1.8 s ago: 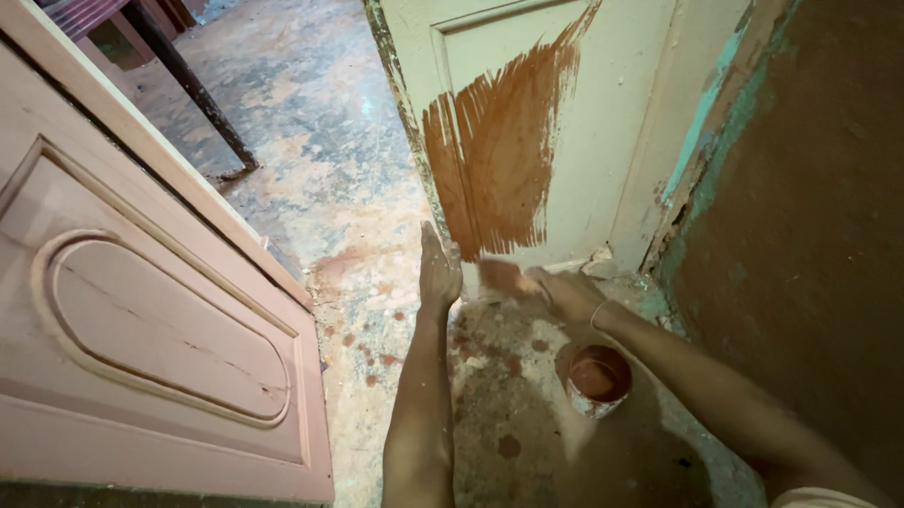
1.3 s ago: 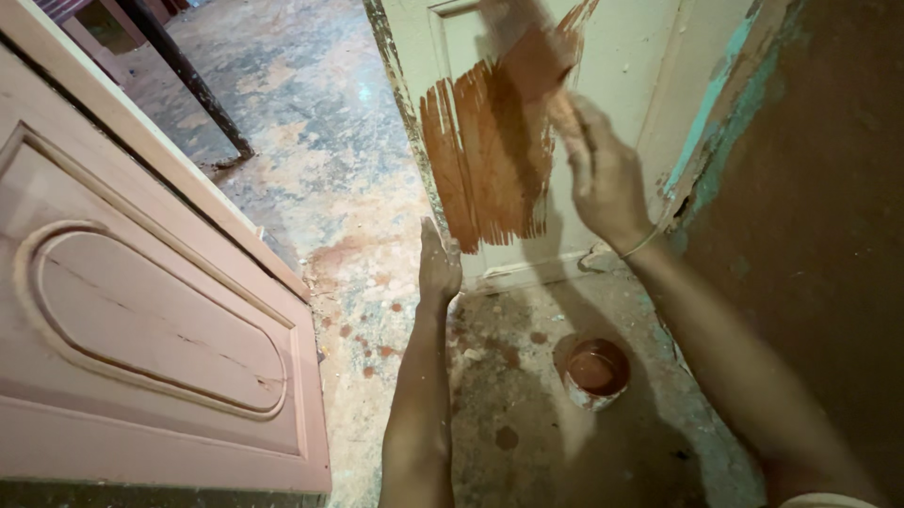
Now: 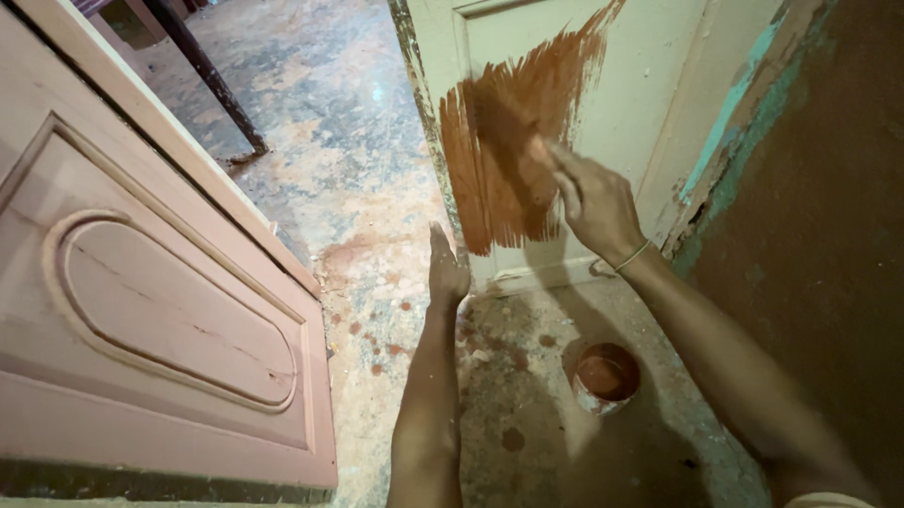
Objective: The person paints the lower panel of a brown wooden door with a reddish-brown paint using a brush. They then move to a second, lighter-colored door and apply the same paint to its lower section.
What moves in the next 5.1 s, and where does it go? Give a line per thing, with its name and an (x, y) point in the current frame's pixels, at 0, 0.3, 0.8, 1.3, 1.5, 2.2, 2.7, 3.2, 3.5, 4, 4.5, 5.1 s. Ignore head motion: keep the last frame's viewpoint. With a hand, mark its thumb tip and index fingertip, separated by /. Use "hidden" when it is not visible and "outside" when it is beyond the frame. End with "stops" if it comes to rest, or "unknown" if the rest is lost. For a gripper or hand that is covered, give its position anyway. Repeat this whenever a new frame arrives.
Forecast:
wooden-handled paintbrush: (525, 135) (503, 148) (509, 186) (497, 156) (485, 253) (694, 242) (518, 258) (564, 252) (520, 264) (542, 260) (634, 250) (611, 271)
left hand: (465, 228)/(433, 208) (465, 230)/(434, 209) (453, 236)/(422, 216) (457, 245)/(429, 225) (452, 247)/(424, 233) (477, 233)/(453, 214) (437, 235)/(416, 222) (456, 233)/(435, 216) (432, 240)/(414, 229) (458, 229)/(452, 214) (441, 234)/(436, 223) (454, 231)/(448, 218)
right hand: (550, 184)/(540, 156) (553, 221)/(516, 187) (528, 216)/(517, 178) (516, 229)/(513, 190) (482, 291)/(499, 260) (663, 257)/(668, 248) (539, 274)/(539, 253) (559, 277)/(555, 247) (538, 286)/(536, 275) (543, 285)/(542, 262) (611, 267)/(617, 262) (610, 274)/(620, 261)

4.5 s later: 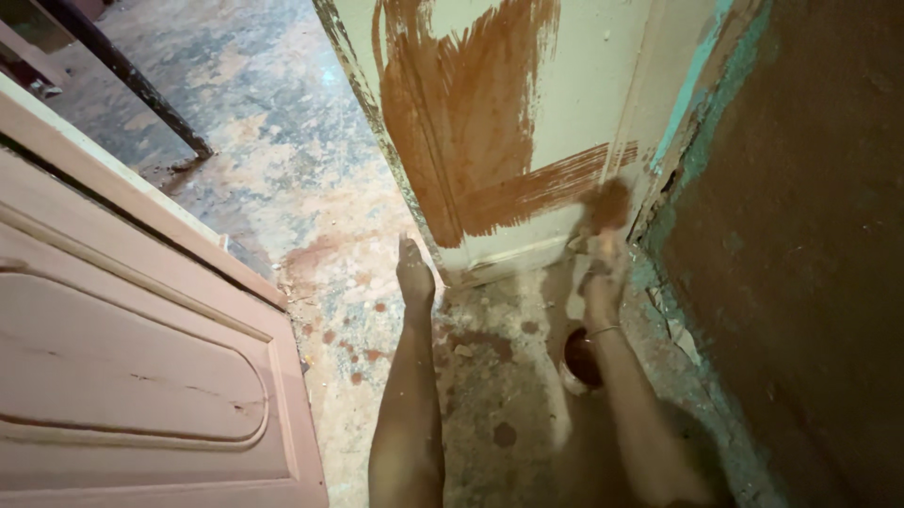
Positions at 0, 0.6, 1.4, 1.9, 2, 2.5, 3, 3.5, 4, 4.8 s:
wooden-handled paintbrush: (609, 226) (587, 250) (591, 233) (500, 254) (506, 246) (563, 235) (626, 216) (489, 296) (615, 229) (600, 226)
left hand: (407, 230)/(401, 218) (421, 226)/(413, 211) (420, 223)/(411, 207) (406, 226)/(383, 215) (405, 227)/(381, 215) (425, 227)/(401, 211) (416, 235)/(388, 220) (435, 231)/(412, 212) (430, 233)/(406, 215) (434, 230)/(416, 213)
right hand: (587, 247)/(593, 239) (587, 253)/(596, 238) (580, 242)/(593, 225) (537, 260)/(523, 239) (549, 263)/(546, 233) (564, 244)/(564, 237) (610, 243)/(623, 228) (502, 286)/(497, 271) (589, 253)/(607, 234) (574, 266)/(591, 244)

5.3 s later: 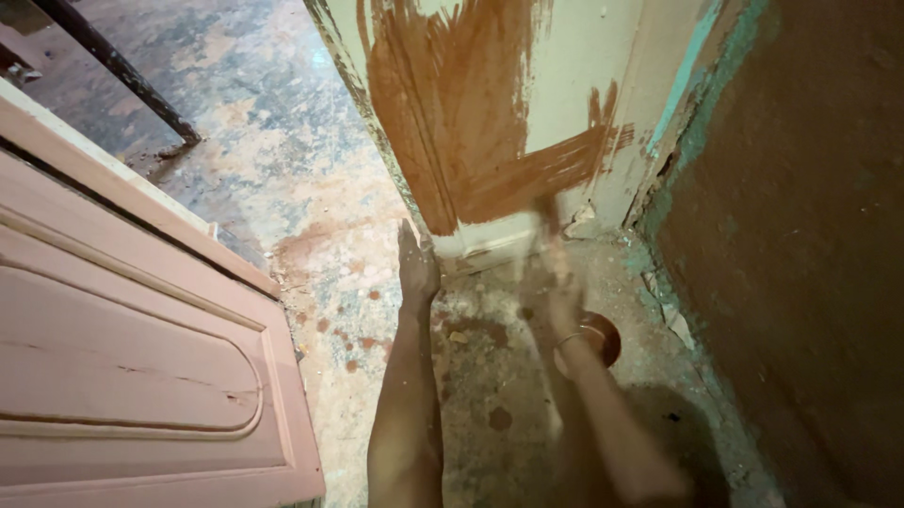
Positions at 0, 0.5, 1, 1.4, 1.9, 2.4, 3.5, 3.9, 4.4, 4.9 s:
wooden-handled paintbrush: (551, 237) (468, 268) (626, 179) (482, 285) (515, 165) (500, 238) (474, 183) (471, 273) (464, 244) (452, 219)
left hand: (425, 224)/(401, 206) (437, 221)/(420, 202) (434, 219)/(417, 196) (428, 219)/(419, 197) (435, 217)/(419, 192) (433, 213)/(415, 189) (416, 221)/(397, 205) (420, 223)/(401, 203) stops
right hand: (554, 259)/(551, 264) (496, 279)/(499, 260) (587, 229)/(605, 204) (503, 286)/(493, 266) (523, 250)/(524, 221) (511, 271)/(503, 239) (501, 262)/(499, 229) (488, 293)/(480, 262) (488, 287)/(483, 252) (486, 279)/(486, 247)

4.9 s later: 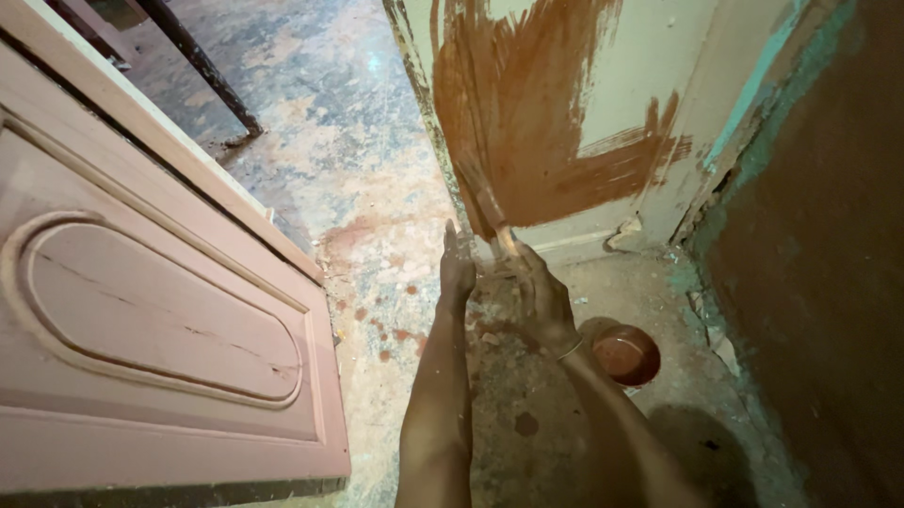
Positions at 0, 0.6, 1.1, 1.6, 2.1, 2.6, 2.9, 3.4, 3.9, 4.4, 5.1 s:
wooden-handled paintbrush: (496, 220) (507, 253) (517, 278) (526, 209) (530, 271) (513, 251) (511, 274) (497, 253) (523, 238) (516, 307) (516, 278)
left hand: (466, 221)/(450, 199) (466, 226)/(447, 201) (468, 225)/(449, 201) (472, 226)/(471, 196) (471, 220)/(462, 199) (476, 226)/(462, 198) (471, 225)/(452, 203) (471, 229)/(450, 202) (468, 231)/(450, 205) (464, 227)/(447, 207) (462, 230)/(446, 212)
right hand: (525, 282)/(527, 250) (519, 287)/(526, 256) (527, 313)/(522, 268) (543, 289)/(549, 251) (536, 299)/(538, 271) (526, 288)/(533, 268) (525, 293)/(525, 268) (514, 292)/(513, 261) (534, 286)/(540, 251) (516, 321)/(508, 294) (521, 317)/(519, 269)

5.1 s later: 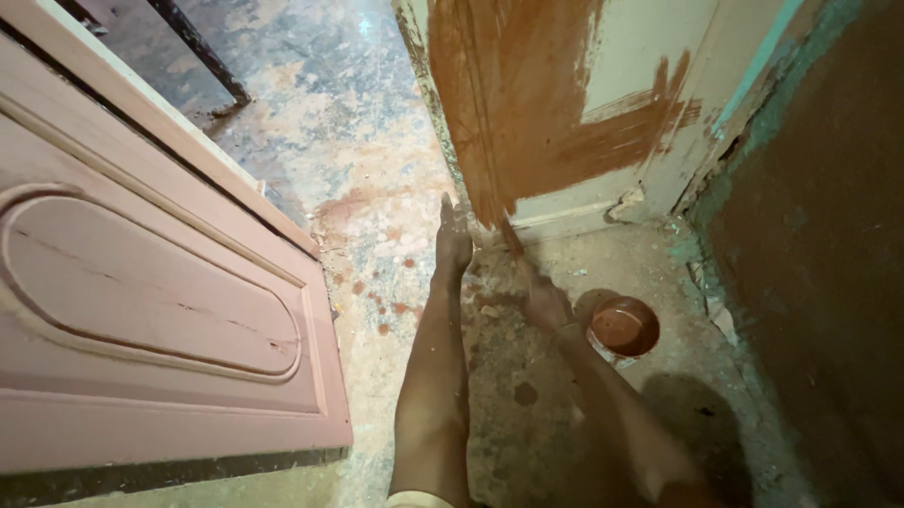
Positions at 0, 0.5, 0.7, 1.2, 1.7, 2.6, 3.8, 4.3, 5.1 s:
wooden-handled paintbrush: (516, 250) (507, 217) (503, 229) (504, 224) (514, 274) (519, 256) (663, 211) (498, 273) (559, 245)
left hand: (460, 201)/(443, 183) (459, 195)/(440, 178) (457, 194)/(439, 179) (456, 195)/(440, 180) (456, 197)/(439, 182) (453, 193)/(437, 186) (459, 200)/(442, 189) (468, 202)/(447, 188) (497, 203)/(484, 196)
right hand: (520, 290)/(519, 241) (517, 259)/(524, 227) (512, 263)/(513, 229) (509, 264)/(512, 231) (509, 279)/(508, 265) (544, 255)/(544, 239) (627, 235)/(655, 231) (524, 270)/(524, 244) (573, 258)/(557, 237)

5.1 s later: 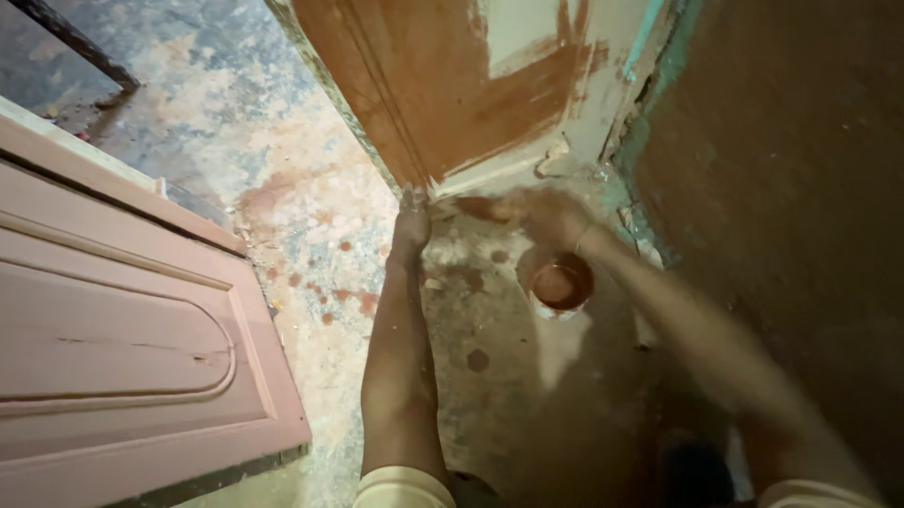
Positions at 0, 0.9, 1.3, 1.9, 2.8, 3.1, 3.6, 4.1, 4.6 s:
wooden-handled paintbrush: (492, 209) (549, 276) (496, 265) (393, 263) (348, 289) (360, 287) (362, 290) (373, 293) (366, 283)
small can of reddish-brown paint: (561, 286) (557, 288) (498, 279) (393, 273) (342, 302) stops
left hand: (424, 172)/(412, 166) (548, 279)/(537, 257) (487, 270)/(488, 252) (373, 277)/(382, 258) (320, 310)/(329, 293) (305, 304)/(304, 299) (310, 307)/(273, 265) (314, 310)/(277, 268) (285, 282)/(236, 274)
right hand: (507, 220)/(489, 201) (554, 274)/(564, 266) (489, 272)/(510, 271) (394, 264)/(385, 269) (373, 283)/(362, 282) (392, 282)/(394, 280) (399, 293)/(373, 282) (396, 291)/(383, 283) (382, 282)/(376, 265)

